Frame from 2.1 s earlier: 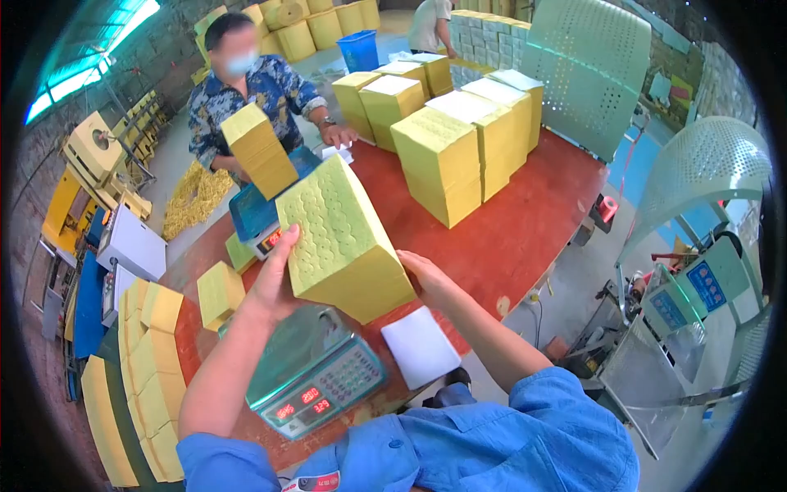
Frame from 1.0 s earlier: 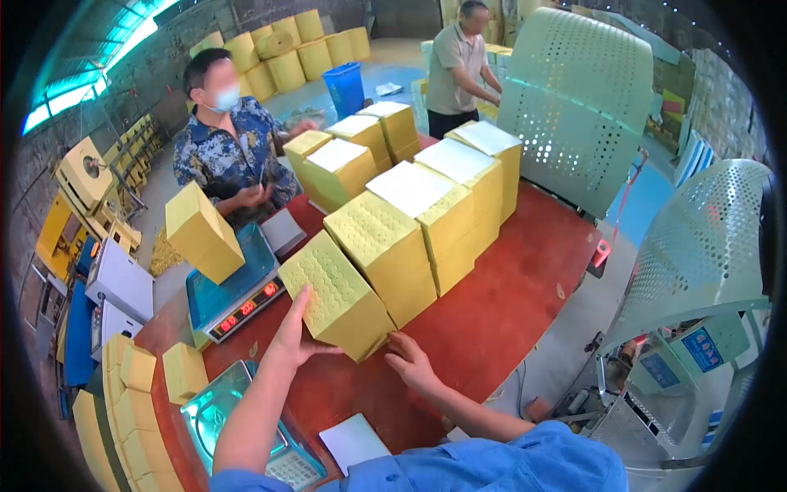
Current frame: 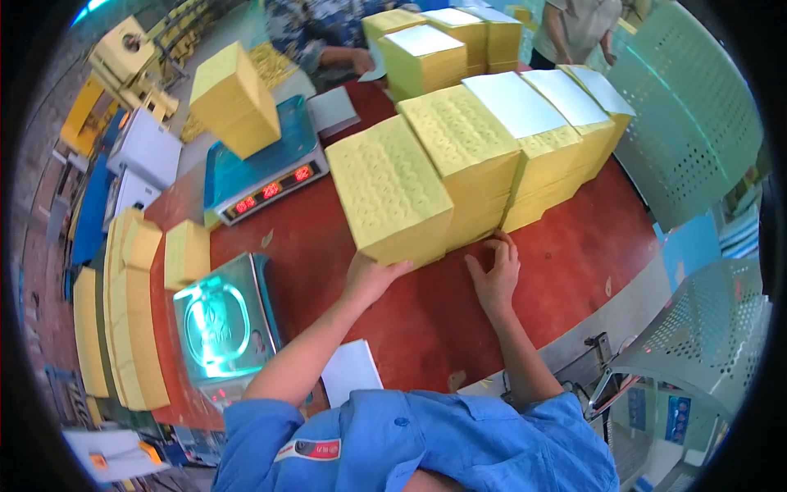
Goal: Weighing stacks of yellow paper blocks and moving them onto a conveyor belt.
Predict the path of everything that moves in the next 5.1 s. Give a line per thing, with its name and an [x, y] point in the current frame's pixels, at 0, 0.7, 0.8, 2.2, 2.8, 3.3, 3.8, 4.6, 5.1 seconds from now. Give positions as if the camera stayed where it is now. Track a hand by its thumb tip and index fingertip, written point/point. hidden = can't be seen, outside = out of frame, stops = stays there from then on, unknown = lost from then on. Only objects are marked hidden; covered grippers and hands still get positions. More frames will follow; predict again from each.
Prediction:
tall yellow paper stack: [391, 197] [396, 196] [393, 198] [411, 148] [427, 158] stops
yellow paper block: [145, 381] [145, 381] [145, 381] [145, 381] [145, 381] [145, 381] [145, 381] [166, 383] [191, 427]
left hand: [408, 262]/[397, 243] [399, 252]/[377, 211] [399, 255]/[382, 219] [414, 219]/[403, 202] [386, 391]/[380, 373] outside [201, 466]/[193, 456] [160, 382]/[145, 364] [189, 437]/[171, 413]
right hand: [470, 260]/[489, 244] [498, 263]/[508, 243] [542, 246]/[559, 228] [588, 141]/[595, 126] [535, 229]/[527, 213] [295, 488]/[289, 489] [237, 467]/[236, 468] [221, 447]/[221, 443] [214, 450]/[207, 431]

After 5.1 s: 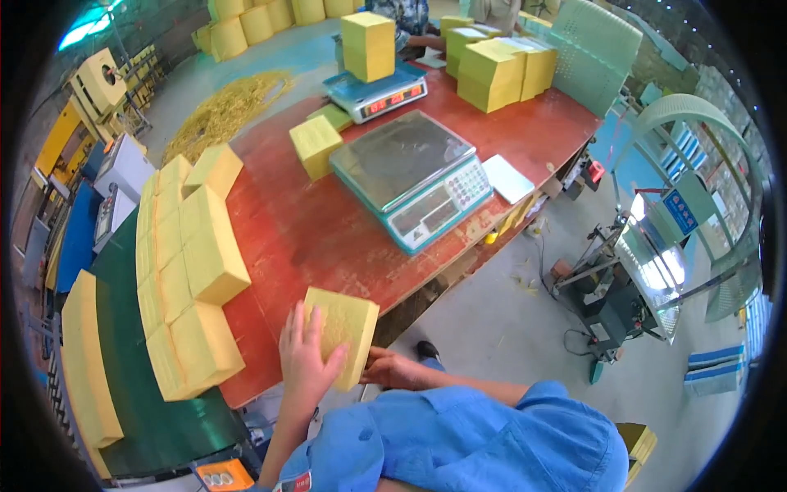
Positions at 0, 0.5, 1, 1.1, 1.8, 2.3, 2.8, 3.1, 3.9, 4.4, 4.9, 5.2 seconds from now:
yellow paper block: [338, 336] [352, 271] [412, 129] [407, 134] [416, 139] stops
yellow paper block: [218, 268] [218, 268] [218, 268] [218, 268] [218, 268] [215, 268] [277, 259] [346, 282] [369, 334] [352, 330] [420, 86] [420, 91]
left hand: [342, 348]/[314, 310] [348, 300]/[335, 281] [405, 134]/[413, 130] [404, 141]/[410, 140] [454, 165]/[437, 144] [215, 247]/[184, 249] [291, 279]/[259, 244] [332, 321]/[332, 291] [357, 371]/[355, 352] [335, 365]/[339, 345] [385, 75]/[384, 84] [394, 76]/[388, 90]
right hand: [369, 373]/[347, 356] [414, 267]/[413, 259] [434, 104]/[428, 97] [422, 103]/[417, 100] [412, 117]/[405, 114] [361, 214]/[342, 205] [331, 260]/[311, 246] [332, 260]/[326, 248] [376, 320]/[374, 301] [390, 293]/[383, 283] [446, 80]/[430, 82] [437, 88]/[426, 95]

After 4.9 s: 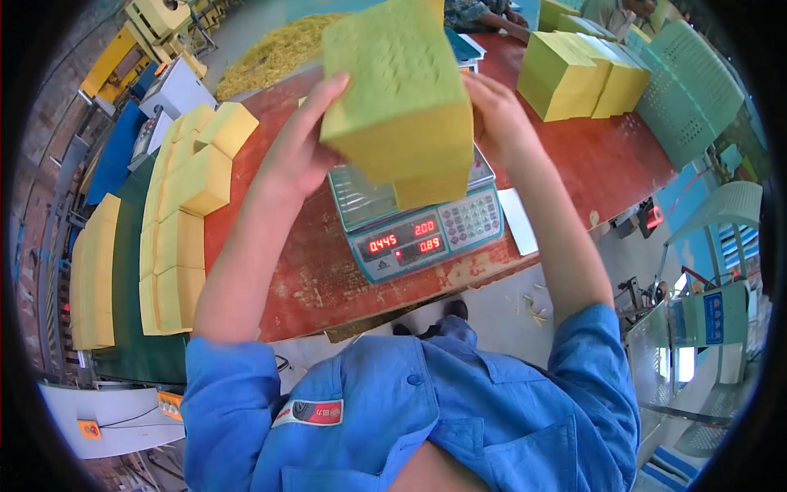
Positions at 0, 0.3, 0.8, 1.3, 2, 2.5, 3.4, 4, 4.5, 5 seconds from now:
yellow paper block: [433, 184] [433, 184] [433, 184] [427, 176] [410, 153] [410, 153] [410, 153] [400, 153] [434, 167] [444, 156]
yellow paper block: [397, 92] [423, 89] [422, 94] [422, 93] [395, 91] [395, 91] [395, 91] [386, 85] [421, 87] [437, 83]
left hand: [337, 77]/[363, 78] [380, 66]/[388, 79] [382, 68]/[388, 87] [365, 111]/[387, 112] [327, 209]/[334, 195] [315, 334]/[326, 331] [322, 333]/[333, 328] [316, 101]/[338, 99] [393, 124]/[396, 121] [401, 52]/[400, 73]
right hand: [459, 80]/[442, 77] [461, 84]/[448, 89] [454, 92]/[440, 96] [452, 108]/[437, 112] [496, 149]/[478, 143] [478, 306]/[465, 303] [460, 325]/[449, 322] [463, 131]/[451, 126] [469, 118]/[453, 109] [486, 140]/[477, 142]

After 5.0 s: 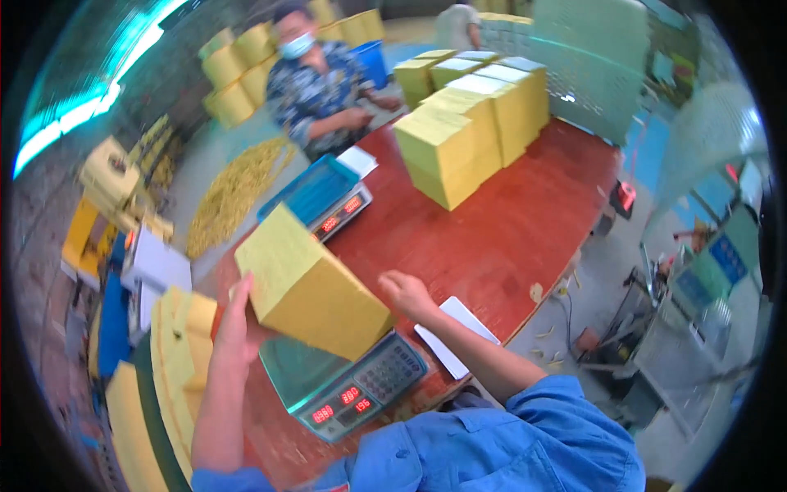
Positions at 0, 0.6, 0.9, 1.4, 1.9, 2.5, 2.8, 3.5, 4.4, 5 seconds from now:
yellow paper block: [347, 317] [411, 282] [508, 227] [569, 160] [576, 132] [567, 116] stops
yellow paper block: [293, 273] [357, 239] [474, 190] [558, 116] [565, 92] stops
yellow paper block: [193, 364] [193, 364] [193, 364] [193, 364] [193, 364] [193, 364] [193, 364] [193, 364] [200, 363] [255, 415]
left hand: [241, 275]/[266, 270] [314, 249]/[353, 246] [469, 187]/[477, 196] [563, 116]/[553, 130] [571, 87]/[562, 99] [598, 127]/[574, 111] [529, 259]/[514, 240] outside [186, 348]/[176, 342] [249, 405]/[232, 383]
right hand: [381, 280]/[380, 279] [437, 259]/[427, 266] [533, 210]/[524, 214] [589, 174]/[589, 165] [576, 218]/[572, 207] [575, 216]/[570, 204] [576, 219]/[570, 208] [360, 485]/[351, 489] [311, 471]/[300, 466] [309, 473]/[303, 469]

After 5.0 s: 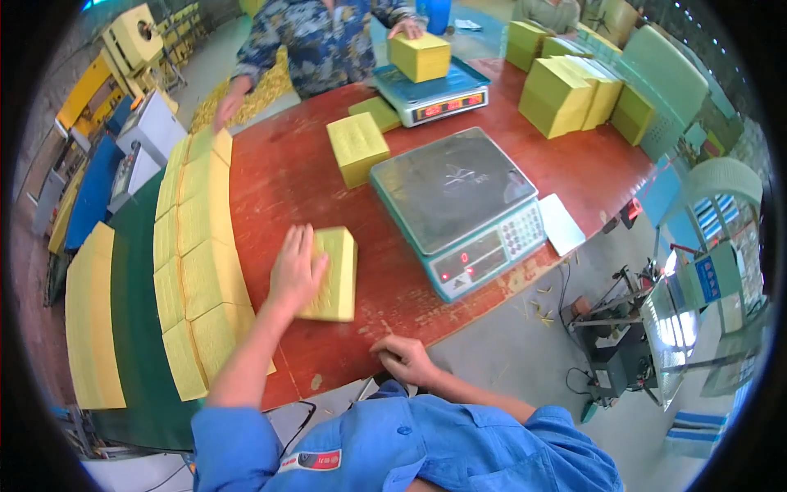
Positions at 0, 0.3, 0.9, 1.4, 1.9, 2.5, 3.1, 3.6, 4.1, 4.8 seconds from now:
yellow paper block: [325, 273] [385, 365] [421, 288] [471, 158] [455, 161] stops
yellow paper block: [358, 149] [358, 149] [358, 149] [358, 149] [356, 147] [299, 229] [390, 320] [365, 291] [337, 151] [335, 140]
left hand: [324, 257]/[306, 227] [380, 353]/[361, 315] [396, 298]/[406, 287] [440, 175]/[455, 177] [349, 114]/[340, 107] [315, 205]/[302, 183] [410, 288]/[379, 262] [395, 326]/[371, 287] [358, 168]/[347, 136] [330, 146]/[328, 149]
right hand: [383, 357]/[377, 351] [413, 353]/[391, 358] [501, 292]/[492, 259] [490, 136]/[481, 123] [472, 163]/[463, 138] [521, 248]/[512, 229] [484, 352]/[468, 350] [495, 345]/[483, 345] [482, 307]/[475, 307] [479, 334]/[473, 332]

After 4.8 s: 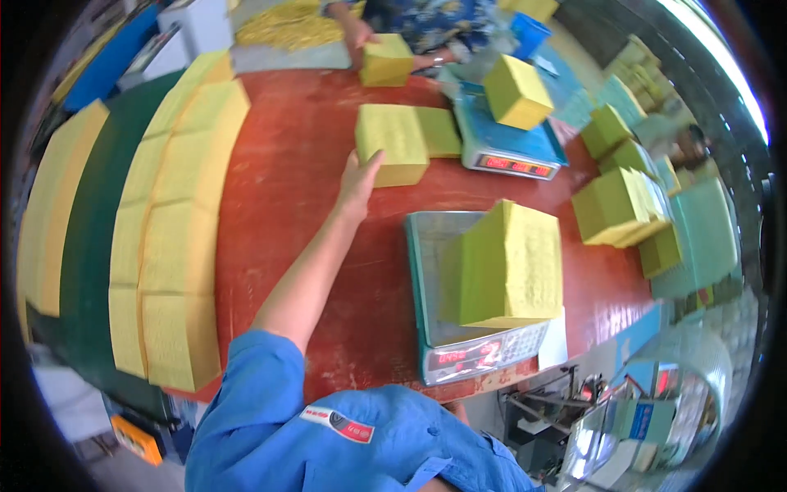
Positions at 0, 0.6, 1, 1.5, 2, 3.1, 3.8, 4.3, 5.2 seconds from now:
yellow paper block: [508, 264] [508, 264] [508, 264] [518, 262] [525, 274] stops
yellow paper block: [391, 144] [408, 138] stops
yellow paper block: [181, 339] [181, 339] [181, 339] [181, 339] [181, 339] [181, 339] [180, 333] [264, 377] [284, 387]
left hand: [384, 152]/[378, 147] [395, 176]/[367, 160] [485, 262]/[472, 248] [490, 268]/[477, 253] [302, 364]/[274, 350] [294, 372]/[283, 361] [168, 325]/[147, 311] [278, 389]/[249, 350] [499, 240]/[473, 235]
right hand: [430, 404]/[425, 398] [422, 404]/[418, 395] [419, 407]/[414, 398] [474, 408]/[468, 400] [493, 402]/[487, 392] [375, 402]/[366, 398] [370, 401]/[364, 400] [371, 396]/[367, 394] [567, 293]/[557, 273]

